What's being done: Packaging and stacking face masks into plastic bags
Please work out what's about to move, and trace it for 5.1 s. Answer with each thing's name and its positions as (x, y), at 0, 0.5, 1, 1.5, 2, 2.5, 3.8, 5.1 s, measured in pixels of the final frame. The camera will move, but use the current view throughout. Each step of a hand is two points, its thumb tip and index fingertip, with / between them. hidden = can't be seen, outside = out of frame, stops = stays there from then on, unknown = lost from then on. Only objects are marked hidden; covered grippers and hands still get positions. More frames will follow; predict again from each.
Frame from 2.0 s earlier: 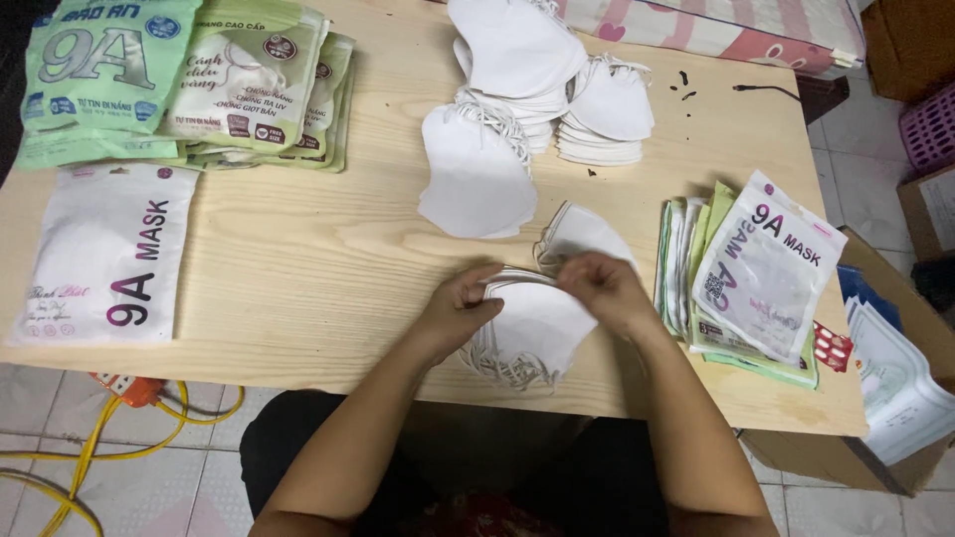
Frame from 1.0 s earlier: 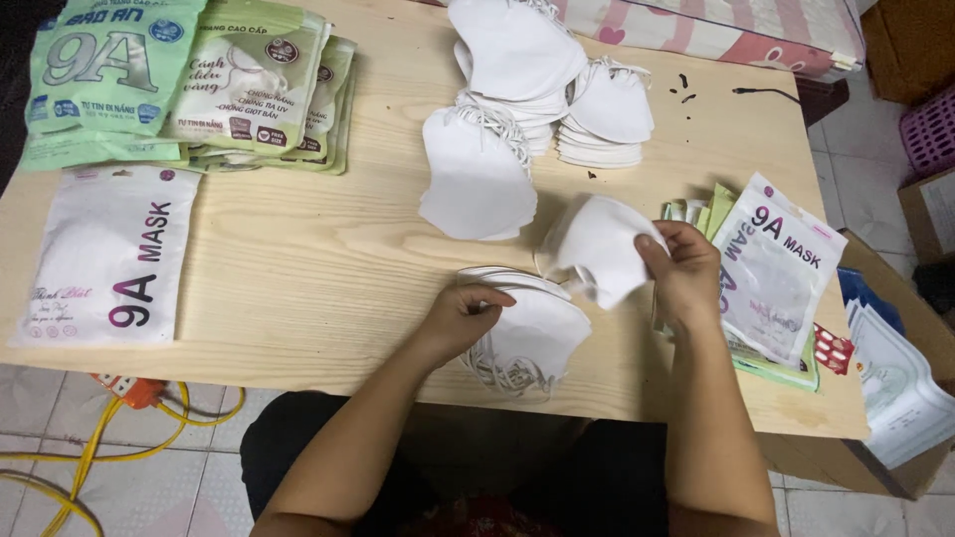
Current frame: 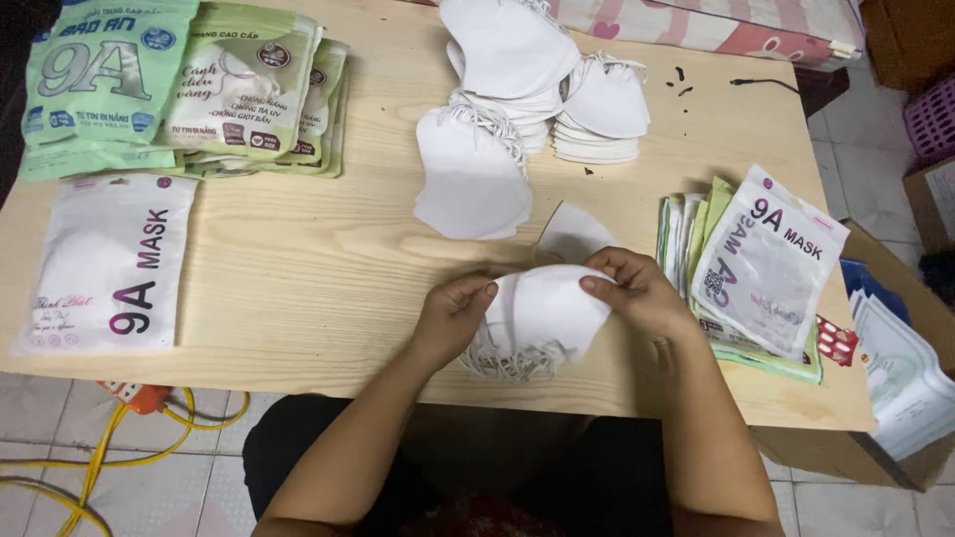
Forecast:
stack of white face masks: (510, 331) (531, 330) (545, 324) (537, 323) (534, 335) (526, 326) (608, 236) (605, 235)
stack of white face masks: hidden hidden hidden hidden hidden (445, 235) (522, 309) (518, 313)
white face mask: (558, 309) (539, 317) (550, 316) (537, 318) hidden hidden hidden hidden
white face mask: (575, 234) (575, 234) (577, 238) (612, 219) (530, 311) hidden hidden hidden
left hand: (494, 284)/(506, 283) (504, 287)/(518, 277) (499, 288)/(509, 274) (488, 299)/(487, 259) (484, 278)/(488, 304) (408, 243)/(417, 232) (496, 288)/(513, 291) (487, 287)/(501, 285)
right hand: (584, 282)/(584, 272) (556, 291)/(555, 283) (594, 252)/(615, 226) (631, 227)/(639, 219) (547, 298)/(546, 277) (499, 353)/(490, 306) (577, 271)/(589, 231) (592, 266)/(593, 254)

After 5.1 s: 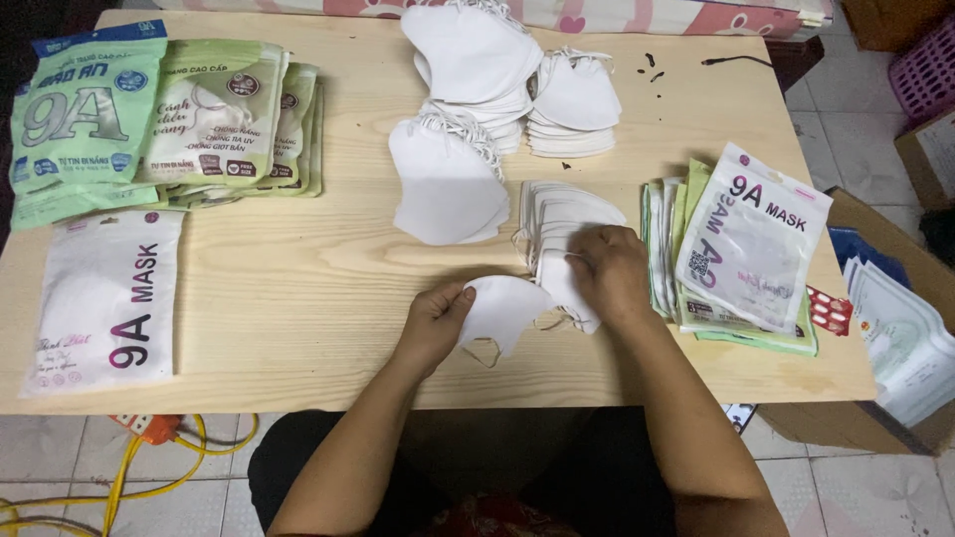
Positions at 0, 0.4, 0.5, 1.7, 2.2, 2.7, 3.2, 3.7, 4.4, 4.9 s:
stack of white face masks: (503, 312) (498, 309) (490, 311) (513, 325) (512, 328) (493, 316) (512, 333) (516, 328) (502, 318) (507, 326)
white face mask: (567, 280) (572, 314) (552, 335) (514, 325) (514, 328) hidden hidden hidden hidden hidden
white face mask: hidden hidden hidden hidden (565, 276) (551, 338) (528, 336) (521, 328) (504, 318) hidden
white face mask: hidden hidden hidden hidden hidden (588, 254) (588, 254) (569, 264) (589, 277) (519, 328)
left hand: (469, 289)/(484, 285) (471, 287)/(491, 291) (477, 294)/(497, 300) (486, 303)/(499, 303) (480, 298)/(491, 299) (475, 293)/(489, 287) (490, 300)/(507, 297) (488, 301)/(497, 293) (478, 292)/(489, 285) (479, 291)/(493, 285)
right hand: (572, 258)/(572, 246) (577, 280)/(580, 265) (541, 299)/(543, 283) (547, 269)/(546, 259) (571, 273)/(582, 251) (547, 317)/(546, 313) (513, 312)/(519, 317) (580, 263)/(589, 230) (608, 273)/(613, 253) (512, 308)/(514, 305)

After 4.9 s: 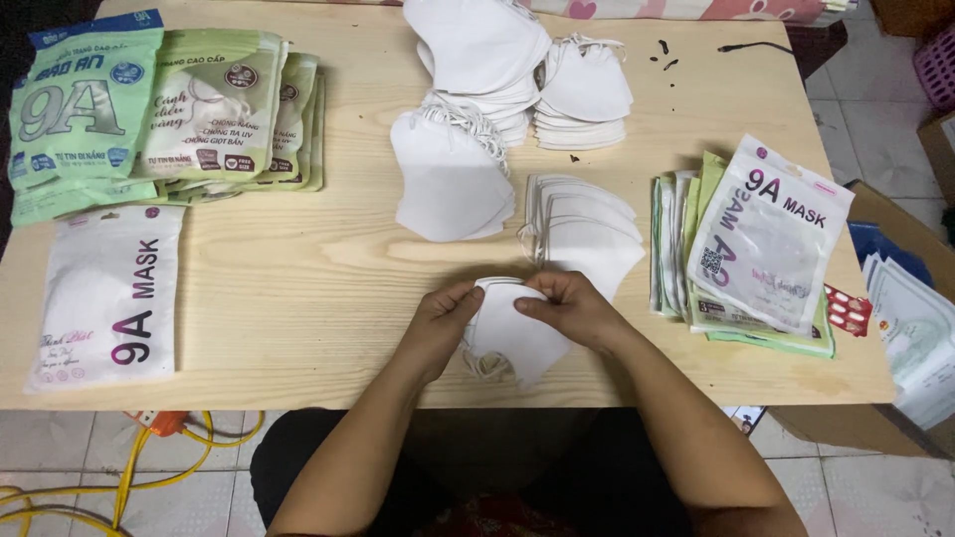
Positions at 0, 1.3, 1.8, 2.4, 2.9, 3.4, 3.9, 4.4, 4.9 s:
stack of white face masks: (510, 327) (507, 324) (495, 313) (516, 329) (514, 325) stops
white face mask: (522, 330) (509, 324) (495, 312) hidden hidden hidden hidden hidden hidden
white face mask: (594, 252) (577, 264) (567, 332) (526, 328) (521, 325) (523, 326) (524, 325) (518, 320) hidden
white face mask: hidden hidden (589, 241) (589, 241) (589, 241) (589, 241) (572, 249) (587, 250) (524, 320)
right hand: (516, 308)/(518, 305) (594, 248)/(607, 239) (583, 296)/(585, 276) (531, 298)/(531, 282) (535, 288)/(537, 276) (532, 295)/(530, 284) (578, 250)/(596, 213) (611, 237)/(617, 225) (527, 292)/(529, 284)

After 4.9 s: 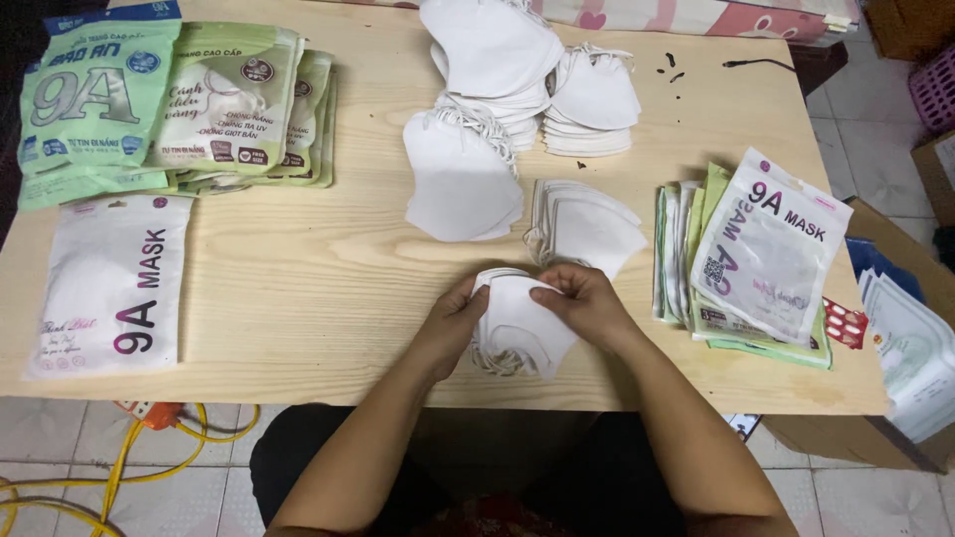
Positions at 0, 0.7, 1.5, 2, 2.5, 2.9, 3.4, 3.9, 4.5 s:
white face mask: (597, 237) (582, 237) (586, 243) (602, 261) (528, 310) (526, 314) (526, 316) (524, 317) hidden
white face mask: hidden hidden hidden hidden (586, 229) (586, 229) (585, 236) (593, 237) (519, 311)
right hand: (533, 293)/(535, 286) (590, 248)/(621, 207) (627, 231)/(628, 222) (656, 241)/(657, 233) (552, 282)/(551, 280) (572, 246)/(581, 237) (594, 247)/(622, 214) (618, 237)/(621, 227) (541, 310)/(541, 299)

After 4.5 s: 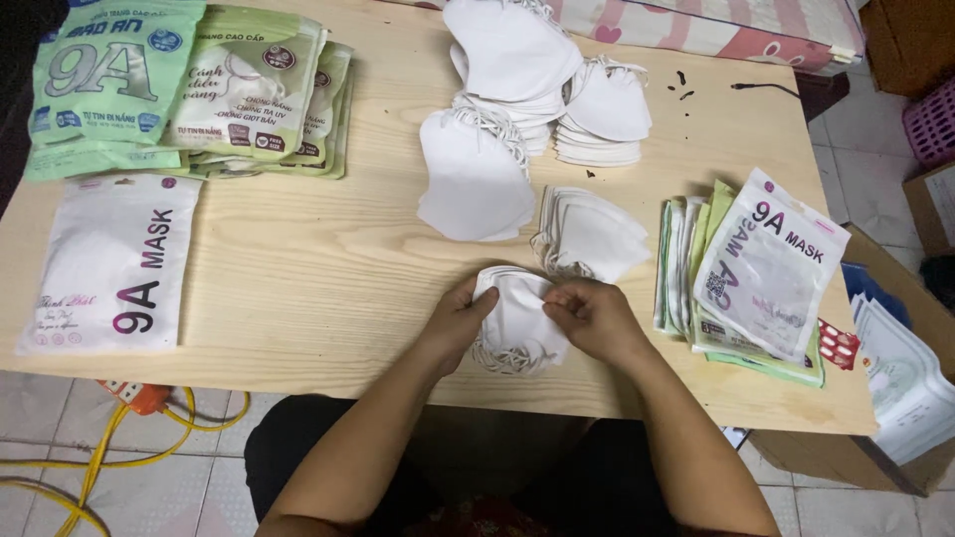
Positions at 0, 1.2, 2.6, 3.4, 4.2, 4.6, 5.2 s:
white face mask: (600, 239) (595, 237) (535, 300) (525, 308) hidden hidden hidden
white face mask: hidden hidden (613, 235) (661, 237) (516, 305) hidden hidden
left hand: (497, 290)/(504, 278) (503, 294)/(501, 273) (501, 290)/(502, 274) (494, 285)/(495, 270) (490, 287)/(480, 256) (463, 270)/(488, 280) (473, 290)/(485, 263)
right hand: (548, 313)/(548, 302) (603, 251)/(604, 238) (550, 310)/(557, 310) (677, 254)/(685, 251) (580, 319)/(546, 277) (533, 334)/(527, 317) (513, 327)/(528, 316)

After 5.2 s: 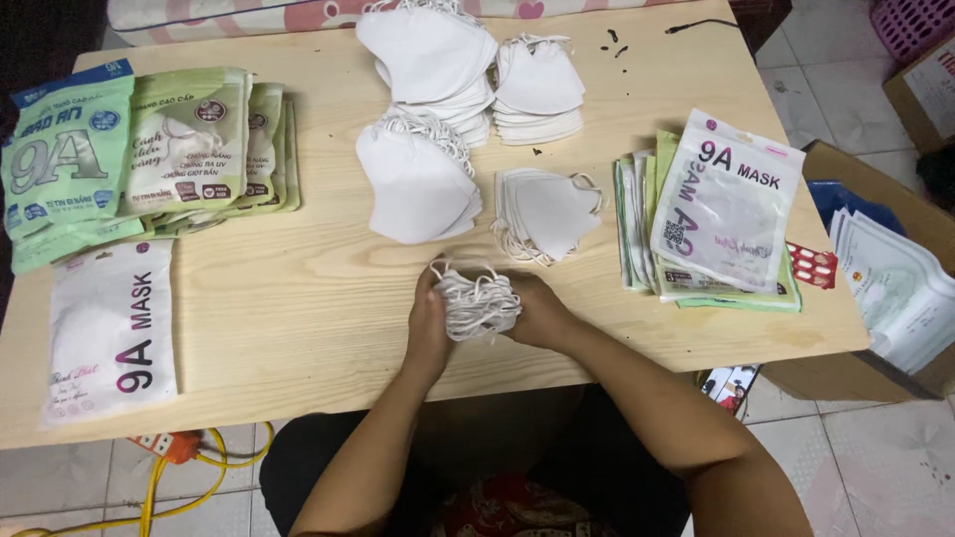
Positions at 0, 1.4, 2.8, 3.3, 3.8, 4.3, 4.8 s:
stack of white face masks: (477, 303) (457, 329) (463, 340) stops
left hand: (426, 289)/(440, 260) (409, 278)/(445, 292) (431, 267)/(459, 292) (429, 272)/(465, 283) (428, 274)/(453, 283) stops
right hand: (474, 317)/(486, 302) (455, 360)/(461, 325) (494, 318)/(471, 294) (491, 323)/(473, 293) (479, 341)/(469, 306) stops

